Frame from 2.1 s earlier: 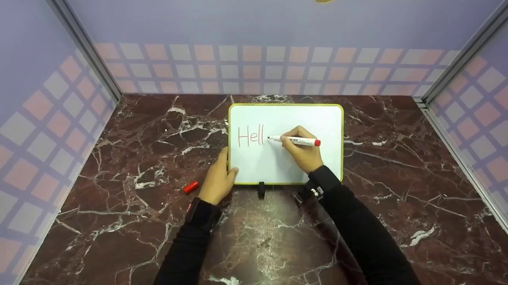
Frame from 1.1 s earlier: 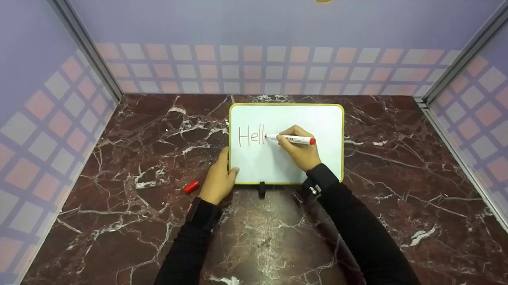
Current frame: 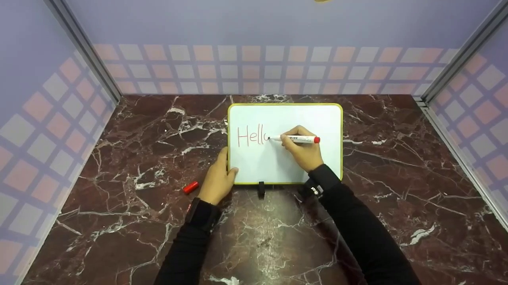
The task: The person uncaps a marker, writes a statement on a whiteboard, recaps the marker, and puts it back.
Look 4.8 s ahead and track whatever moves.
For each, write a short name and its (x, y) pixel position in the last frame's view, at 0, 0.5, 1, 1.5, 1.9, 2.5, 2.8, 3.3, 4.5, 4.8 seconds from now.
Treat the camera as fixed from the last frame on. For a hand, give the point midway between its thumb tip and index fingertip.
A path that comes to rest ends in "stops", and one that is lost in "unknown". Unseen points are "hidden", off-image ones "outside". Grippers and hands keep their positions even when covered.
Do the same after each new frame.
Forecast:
white marker with red end: (294, 139) (294, 137) (292, 136) (300, 135) (308, 134) (304, 135) (304, 136) (305, 141) (307, 138) (307, 136)
right hand: (281, 135) (281, 131) (278, 131) (286, 130) (293, 130) (289, 129) (290, 132) (291, 136) (293, 133) (293, 131)

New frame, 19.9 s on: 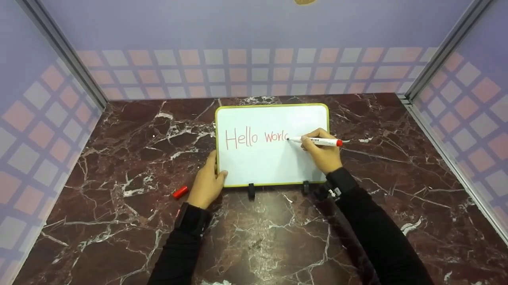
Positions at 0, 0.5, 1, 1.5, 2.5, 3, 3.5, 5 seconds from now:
white marker with red end: (315, 141) (316, 140) (315, 135) (315, 135) (316, 140) (317, 141) (318, 141) (327, 135)
right hand: (301, 137) (302, 134) (302, 130) (302, 130) (302, 135) (303, 136) (304, 136) (312, 130)

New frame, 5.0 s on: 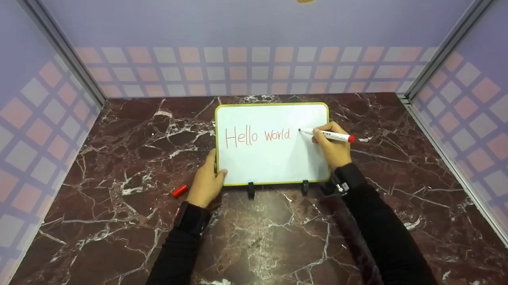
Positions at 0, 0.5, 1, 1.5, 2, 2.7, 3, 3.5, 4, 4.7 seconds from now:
white marker with red end: (327, 135) (326, 138) (327, 140) (326, 142) (327, 142) (328, 143) (323, 151) (317, 160) stops
left hand: (218, 156) (218, 155) (218, 156) (217, 156) (217, 156) (217, 156) (217, 156) (217, 155) (206, 154) (181, 183)
right hand: (313, 129) (312, 133) (312, 135) (312, 137) (312, 137) (312, 138) (308, 146) (303, 154) stops

